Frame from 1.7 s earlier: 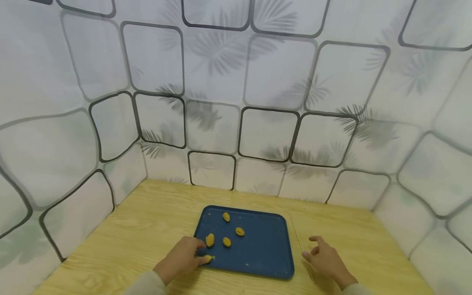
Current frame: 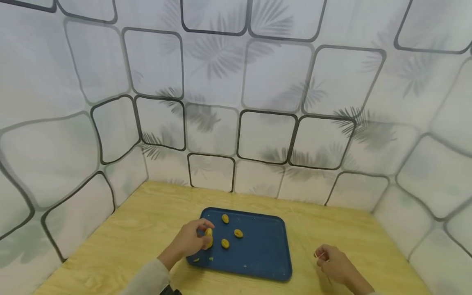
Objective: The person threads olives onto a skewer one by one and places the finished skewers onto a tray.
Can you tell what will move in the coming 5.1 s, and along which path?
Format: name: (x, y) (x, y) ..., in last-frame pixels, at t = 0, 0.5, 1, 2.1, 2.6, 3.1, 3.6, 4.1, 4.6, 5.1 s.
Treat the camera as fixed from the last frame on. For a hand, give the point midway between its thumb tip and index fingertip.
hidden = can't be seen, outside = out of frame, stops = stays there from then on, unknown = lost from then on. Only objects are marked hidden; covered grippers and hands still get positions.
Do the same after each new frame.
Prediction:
thin wooden skewer: (310, 249) (297, 250) (273, 240) (253, 252) (251, 251) (246, 245) (248, 238) (248, 234) (248, 233) (240, 228)
yellow olive: (209, 234) (210, 229) (214, 225) (218, 224) (216, 222) (214, 217) (216, 219) (218, 221) (223, 224) (224, 223)
left hand: (214, 233) (214, 228) (217, 225) (223, 223) (221, 222) (217, 216) (217, 215) (221, 218) (225, 222) (229, 222)
right hand: (315, 259) (303, 260) (289, 264) (277, 272) (275, 272) (269, 267) (274, 257) (277, 249) (276, 246) (268, 242)

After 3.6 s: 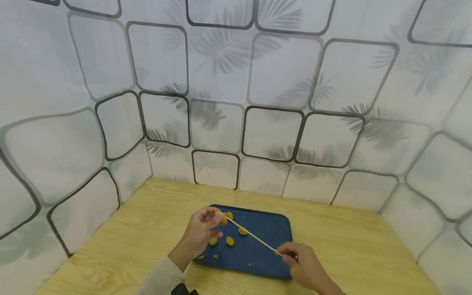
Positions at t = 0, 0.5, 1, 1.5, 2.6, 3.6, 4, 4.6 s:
thin wooden skewer: (254, 237) (253, 232) (253, 232) (245, 227) (236, 219) (227, 215) stops
yellow olive: (221, 217) (223, 219) (228, 222) (230, 221) (232, 218) (238, 221) (239, 224) (242, 227)
left hand: (222, 213) (226, 217) (231, 220) (234, 220) (236, 215) (241, 221) (243, 224) (247, 227)
right hand: (280, 256) (283, 248) (281, 245) (273, 241) (265, 233) (264, 234) (261, 235) (257, 237)

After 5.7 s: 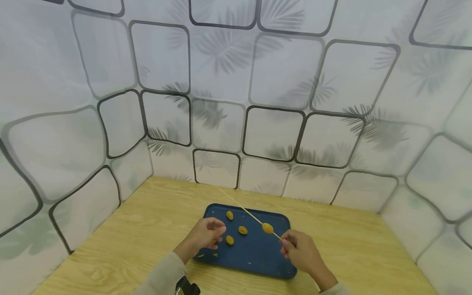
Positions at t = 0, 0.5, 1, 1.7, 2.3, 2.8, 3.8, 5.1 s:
thin wooden skewer: (254, 217) (265, 225) (266, 228) (267, 235) (261, 242) (264, 240) (263, 240) (260, 244)
yellow olive: (268, 229) (277, 235) (279, 238) (281, 243) (280, 252) (282, 252) (282, 252) (278, 254)
yellow olive: hidden (214, 238) (216, 236) (220, 220) (217, 215) stops
left hand: (225, 227) (219, 233) (218, 234) (221, 216) (218, 209) (212, 209) stops
right hand: (281, 242) (289, 248) (291, 252) (293, 258) (294, 266) (296, 266) (296, 266) (293, 269)

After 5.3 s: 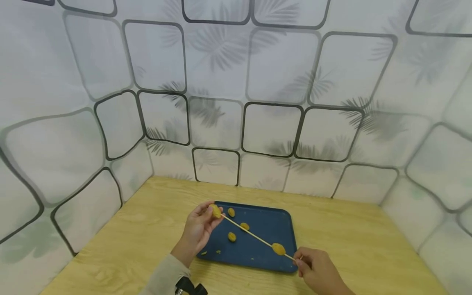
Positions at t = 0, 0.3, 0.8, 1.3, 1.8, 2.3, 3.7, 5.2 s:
thin wooden skewer: (260, 239) (259, 238) (256, 234) (254, 231) (249, 228) (244, 224) (237, 224) (262, 221)
yellow olive: (279, 249) (277, 247) (272, 244) (272, 241) (266, 236) (260, 234) (257, 234) (276, 231)
yellow olive: (216, 211) (215, 211) (219, 210) (226, 216) (229, 218) (235, 220) (243, 228) (262, 221)
left hand: (214, 203) (214, 203) (216, 205) (221, 211) (226, 212) (232, 214) (240, 219) (236, 240)
right hand: (294, 262) (291, 261) (287, 258) (287, 255) (282, 248) (275, 243) (272, 240) (289, 241)

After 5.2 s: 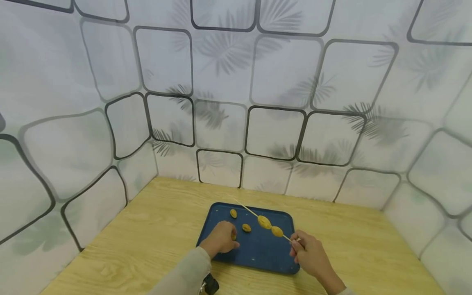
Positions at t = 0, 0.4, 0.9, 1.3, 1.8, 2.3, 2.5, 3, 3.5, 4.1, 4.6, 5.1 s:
thin wooden skewer: (264, 222) (264, 222) (269, 224) (269, 227) (266, 233) (265, 234) (264, 234) (265, 234) (263, 234) (261, 231) (257, 227) (255, 223)
yellow olive: (277, 232) (278, 233) (282, 234) (284, 237) (284, 244) (283, 245) (282, 245) (284, 245) (282, 245) (279, 241) (275, 238) (273, 235)
yellow olive: (264, 222) (265, 223) (269, 224) (271, 228) (270, 235) (269, 237) (267, 237) (269, 237) (267, 237) (264, 233) (260, 230) (259, 226)
yellow olive: hidden hidden (232, 223) (229, 213) (224, 207) (224, 210) (223, 212) (224, 210) (223, 214) (223, 213) (229, 212) (232, 210)
left hand: (238, 241) (234, 242) (236, 220) (229, 207) (224, 203) (224, 206) (225, 206) (225, 205) (225, 208) (225, 208) (228, 207) (232, 204)
right hand: (290, 242) (291, 244) (295, 246) (298, 249) (298, 255) (297, 256) (297, 256) (299, 254) (300, 253) (296, 249) (291, 247) (288, 245)

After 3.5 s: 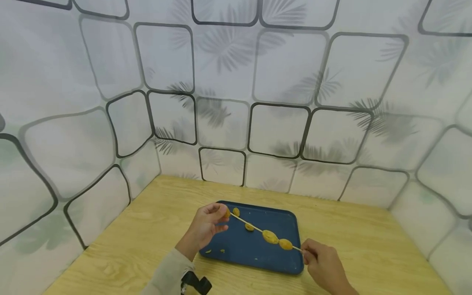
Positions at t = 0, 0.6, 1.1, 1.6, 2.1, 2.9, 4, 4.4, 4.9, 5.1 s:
thin wooden skewer: (266, 234) (264, 230) (260, 227) (258, 222) (257, 220) (254, 218) (264, 214) (270, 216) (273, 217) (273, 219)
yellow olive: (285, 244) (282, 240) (278, 237) (277, 234) (276, 233) (273, 231) (281, 226) (287, 228) (290, 229) (290, 231)
yellow olive: (270, 237) (267, 233) (263, 229) (262, 225) (261, 224) (258, 222) (268, 217) (274, 220) (276, 220) (277, 222)
yellow olive: (226, 213) (226, 212) (231, 211) (234, 209) (239, 211) (245, 213) (255, 208) (262, 210) stops
yellow olive: (249, 227) (249, 227) (249, 227) (249, 227) (249, 227) (249, 227) (249, 227) (249, 227) (243, 219) (241, 216)
left hand: (227, 207) (227, 207) (231, 207) (235, 203) (239, 206) (244, 208) (252, 209) (255, 218) (252, 230) (250, 231)
right hand: (304, 253) (299, 249) (294, 247) (292, 245) (291, 243) (288, 240) (294, 235) (300, 236) (302, 238) (304, 239)

